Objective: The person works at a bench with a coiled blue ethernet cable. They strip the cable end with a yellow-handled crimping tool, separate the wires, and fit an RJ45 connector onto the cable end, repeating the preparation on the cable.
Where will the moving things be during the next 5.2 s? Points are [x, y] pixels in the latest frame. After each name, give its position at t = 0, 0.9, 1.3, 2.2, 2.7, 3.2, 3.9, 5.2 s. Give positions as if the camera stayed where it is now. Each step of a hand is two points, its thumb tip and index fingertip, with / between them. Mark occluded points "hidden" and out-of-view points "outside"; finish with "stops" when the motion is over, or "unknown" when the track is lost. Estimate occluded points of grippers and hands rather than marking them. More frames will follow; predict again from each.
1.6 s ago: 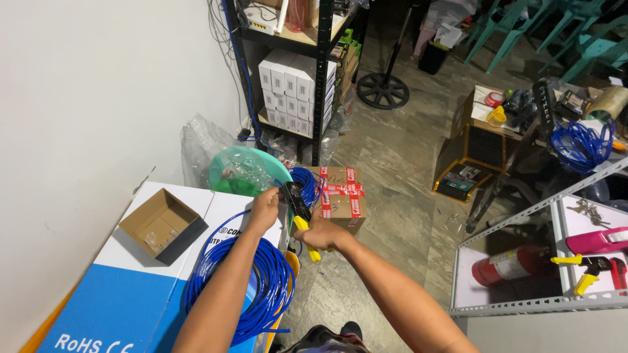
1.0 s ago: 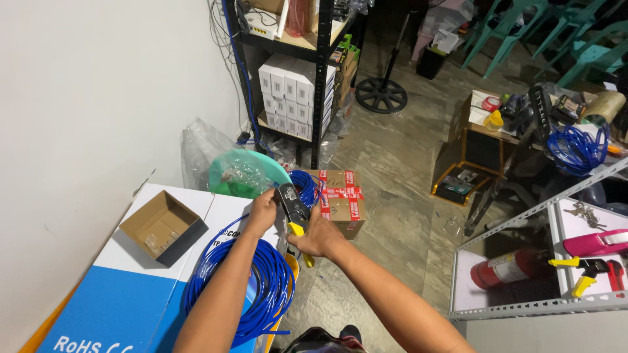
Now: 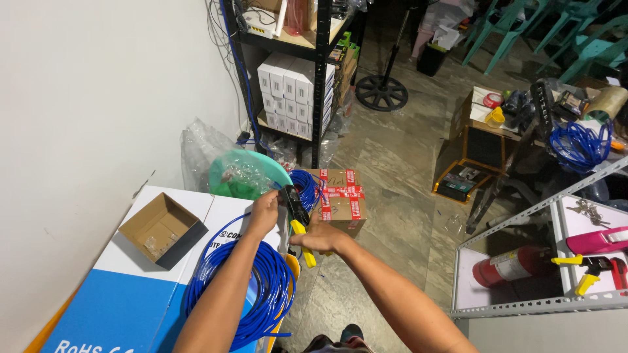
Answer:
yellow-handled crimping tool: [298, 222] [307, 212] [306, 211] [307, 212] [305, 213] [305, 212] [301, 212] [323, 203]
left hand: [277, 198]/[285, 196] [282, 194]/[285, 191] [282, 196]/[285, 191] [283, 190]/[286, 188] [281, 187]/[283, 192] [283, 190]/[284, 190] [279, 194]/[282, 184] [275, 189]/[273, 181]
right hand: [289, 241]/[321, 215] [300, 221]/[308, 232] [298, 220]/[308, 235] [298, 218]/[306, 234] [298, 221]/[303, 226] [298, 220]/[304, 229] [298, 228]/[318, 200] [310, 210]/[311, 207]

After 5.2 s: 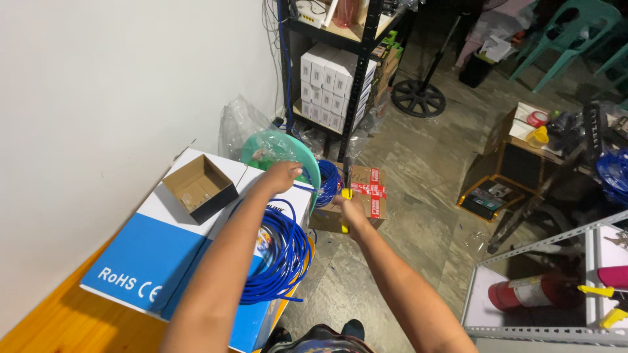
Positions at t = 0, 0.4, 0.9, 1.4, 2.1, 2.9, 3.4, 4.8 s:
coiled blue ethernet cable: [263, 253] [264, 251] [264, 238] [262, 196] [277, 158] [327, 161] [303, 147] [332, 136]
yellow-handled crimping tool: [346, 194] [337, 188] [328, 190] [300, 196] [278, 218] [277, 205] stops
left hand: [303, 172]/[303, 165] [265, 230]/[268, 181] [259, 203]/[271, 188] [254, 154]/[260, 143] [260, 107]/[262, 115] [303, 144]/[299, 147] [282, 142]/[284, 151] [317, 134]/[285, 126]
right hand: [334, 199]/[335, 196] [327, 193]/[332, 188] [320, 195]/[330, 185] [282, 193]/[286, 173] [299, 187]/[297, 169] [352, 153]/[332, 150] [344, 148]/[336, 141] [369, 132]/[371, 118]

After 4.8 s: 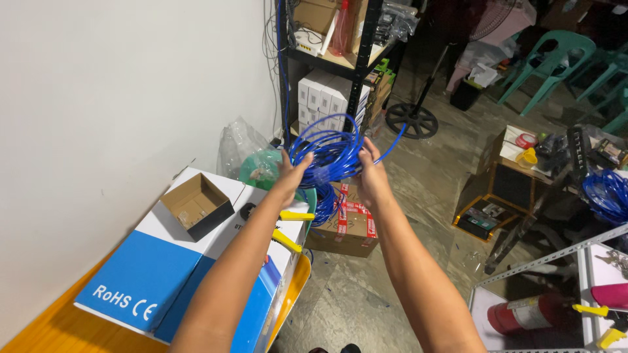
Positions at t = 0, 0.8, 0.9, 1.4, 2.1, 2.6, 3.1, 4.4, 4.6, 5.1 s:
coiled blue ethernet cable: [327, 157] [310, 198] [310, 199] [291, 225] [263, 225] [262, 227] [262, 224] [269, 227] stops
yellow-handled crimping tool: [276, 223] [276, 223] [276, 223] [276, 223] [276, 223] [276, 223] [278, 218] [344, 193] [342, 192] [346, 195]
left hand: [312, 155]/[281, 147] [303, 166]/[304, 162] [301, 169]/[300, 166] [293, 192]/[294, 184] [300, 179]/[294, 179] [292, 176]/[285, 179] [305, 181]/[303, 181] [315, 184]/[315, 185] [318, 187]/[317, 186] [321, 195]/[328, 186]
right hand: [362, 153]/[364, 139] [329, 182]/[342, 158] [326, 181]/[334, 166] [300, 193]/[305, 188] [332, 170]/[316, 176] [306, 225]/[306, 205] [292, 256]/[304, 206] [347, 214]/[339, 207] [344, 206]/[334, 206] [344, 206]/[340, 213]

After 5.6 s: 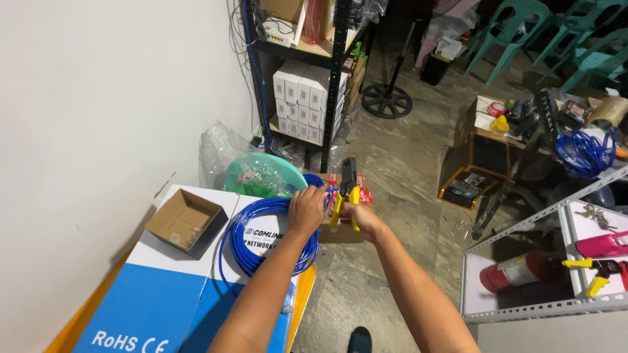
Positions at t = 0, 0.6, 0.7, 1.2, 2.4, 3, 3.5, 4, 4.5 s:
yellow-handled crimping tool: [347, 193] [331, 189] stops
right hand: [342, 206]/[334, 208] [331, 206]/[328, 207] [329, 208]/[327, 209] [324, 212]/[321, 202] [324, 209]/[324, 201] [324, 205]/[326, 201] [325, 206]/[328, 198] [324, 204]/[327, 202] [324, 204]/[327, 203]

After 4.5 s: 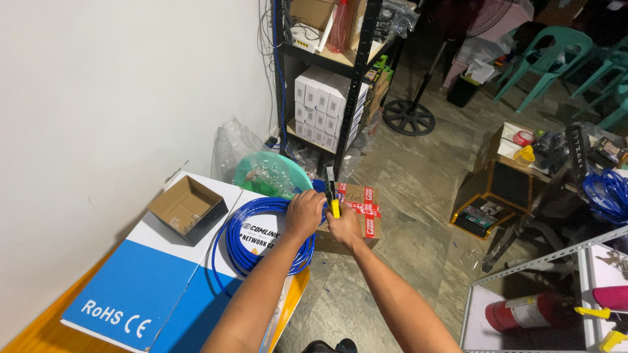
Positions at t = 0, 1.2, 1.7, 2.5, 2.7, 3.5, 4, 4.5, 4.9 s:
coiled blue ethernet cable: [268, 236] [268, 239] [267, 238] [253, 255] [253, 255] [244, 264] stops
yellow-handled crimping tool: [334, 200] [335, 197] [357, 187] [292, 222] [293, 217] [281, 218] [279, 216] [284, 216] [284, 216]
left hand: [324, 201]/[324, 197] [325, 193]/[326, 195] [325, 188]/[322, 186] [312, 205]/[309, 201] [311, 207]/[307, 207] [308, 200]/[306, 200] [308, 189]/[306, 187] [308, 196]/[307, 193] [309, 200]/[311, 198]
right hand: [327, 212]/[331, 211] [332, 206]/[341, 193] [341, 198]/[367, 184] [297, 235]/[303, 200] [302, 225]/[301, 202] [294, 235]/[291, 211] [292, 229]/[293, 199] [322, 192]/[318, 190] [320, 190]/[317, 190]

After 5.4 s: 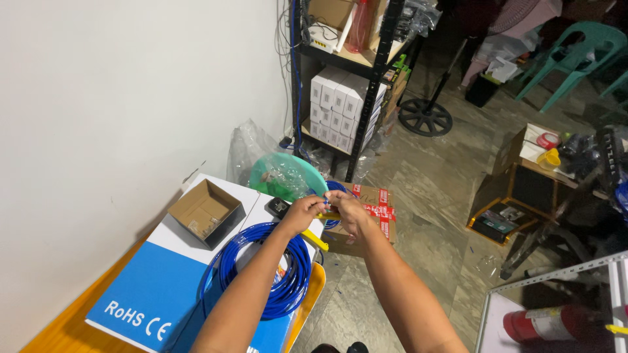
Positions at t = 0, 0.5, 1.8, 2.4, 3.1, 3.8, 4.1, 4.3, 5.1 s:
left hand: [324, 206]/[328, 206] [324, 205]/[324, 202] [326, 207]/[326, 203] [324, 202]/[325, 204] [327, 209]/[327, 207] [325, 203]/[330, 198] [327, 202]/[331, 198] [328, 203]/[332, 198] [327, 206]/[325, 189]
right hand: [327, 195]/[325, 195] [331, 198]/[328, 191] [335, 198]/[332, 198] [327, 207]/[326, 197] [356, 213]/[358, 213] [359, 221]/[362, 223] [353, 211]/[353, 209] [344, 203]/[342, 193] [333, 209]/[327, 193]

